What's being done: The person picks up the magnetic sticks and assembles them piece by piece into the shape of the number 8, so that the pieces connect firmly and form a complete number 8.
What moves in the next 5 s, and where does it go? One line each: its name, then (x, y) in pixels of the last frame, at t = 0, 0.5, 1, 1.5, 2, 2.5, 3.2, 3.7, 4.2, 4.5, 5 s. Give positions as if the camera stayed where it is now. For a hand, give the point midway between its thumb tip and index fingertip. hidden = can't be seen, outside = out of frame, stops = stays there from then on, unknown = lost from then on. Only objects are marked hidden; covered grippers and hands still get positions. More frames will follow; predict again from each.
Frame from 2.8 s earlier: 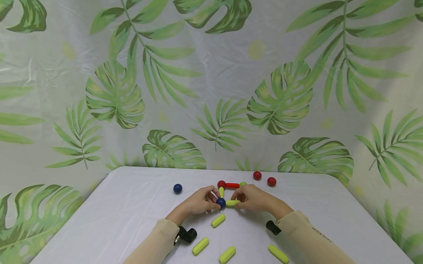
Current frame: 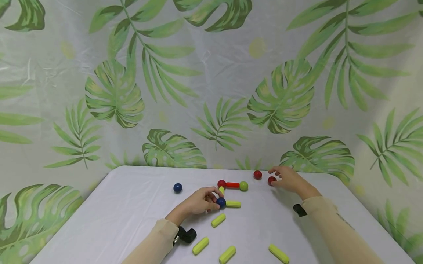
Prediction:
red magnetic ball: (272, 181) (272, 181) (272, 181) (272, 184) (270, 190) (262, 195) (250, 202) (246, 204) stops
right hand: (272, 179) (273, 180) (272, 181) (273, 184) (271, 190) (263, 196) (251, 202) (247, 204) stops

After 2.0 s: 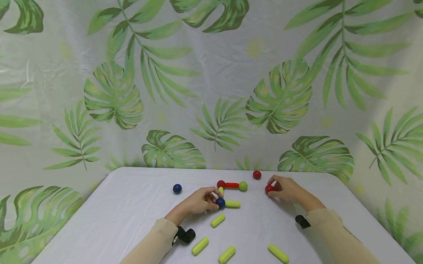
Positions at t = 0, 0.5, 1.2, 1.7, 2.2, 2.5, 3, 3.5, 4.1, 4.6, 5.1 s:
red magnetic ball: (269, 190) (261, 195) (249, 202) (245, 204) stops
left hand: (223, 202) (223, 202) (223, 202) (223, 202) (224, 199) (225, 194) stops
right hand: (270, 190) (262, 196) (250, 202) (246, 204) (246, 204) (246, 204) (246, 201) (233, 233) (231, 252) stops

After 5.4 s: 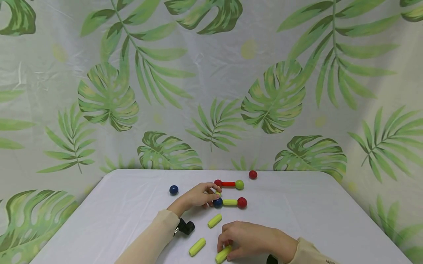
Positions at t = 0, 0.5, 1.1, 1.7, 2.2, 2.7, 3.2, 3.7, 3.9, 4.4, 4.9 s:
yellow-green magnetic stick: (223, 254) (225, 240) (230, 206) (238, 189) (239, 188) (239, 189) (240, 191) stops
right hand: (227, 254) (228, 240) (234, 209) (240, 191) (242, 188) (242, 189) (243, 192) stops

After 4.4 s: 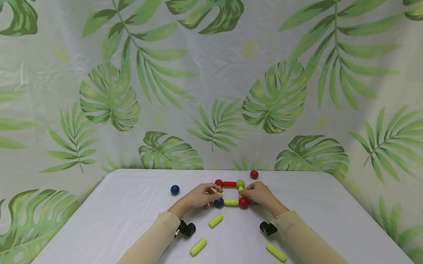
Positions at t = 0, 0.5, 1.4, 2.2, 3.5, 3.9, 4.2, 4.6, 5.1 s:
left hand: (224, 194) (224, 194) (224, 193) (217, 211) (222, 220) (222, 220) (221, 220) (220, 217) (218, 214)
right hand: (245, 193) (245, 193) (244, 190) (232, 196) (224, 199) stops

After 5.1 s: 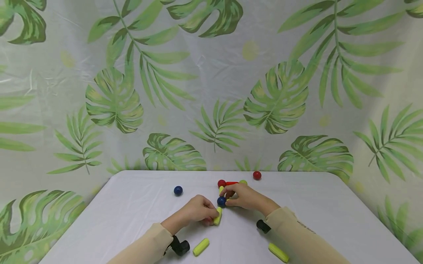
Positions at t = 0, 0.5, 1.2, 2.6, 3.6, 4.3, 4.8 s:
left hand: (221, 215) (222, 213) (223, 211) (224, 210) (206, 193) (182, 178) (181, 184)

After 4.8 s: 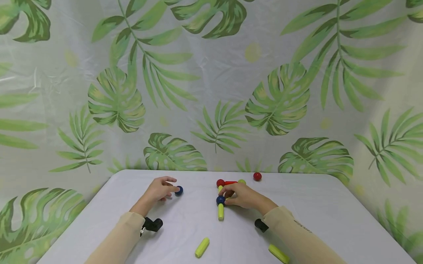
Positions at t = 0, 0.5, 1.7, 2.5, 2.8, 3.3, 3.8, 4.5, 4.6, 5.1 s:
blue magnetic ball: (178, 191) (178, 190) (179, 190) (191, 196) (197, 200) (206, 212) (212, 220) (217, 222) stops
left hand: (182, 184) (182, 187) (184, 189) (196, 196) (201, 201) (209, 212) (215, 220) (220, 221) stops

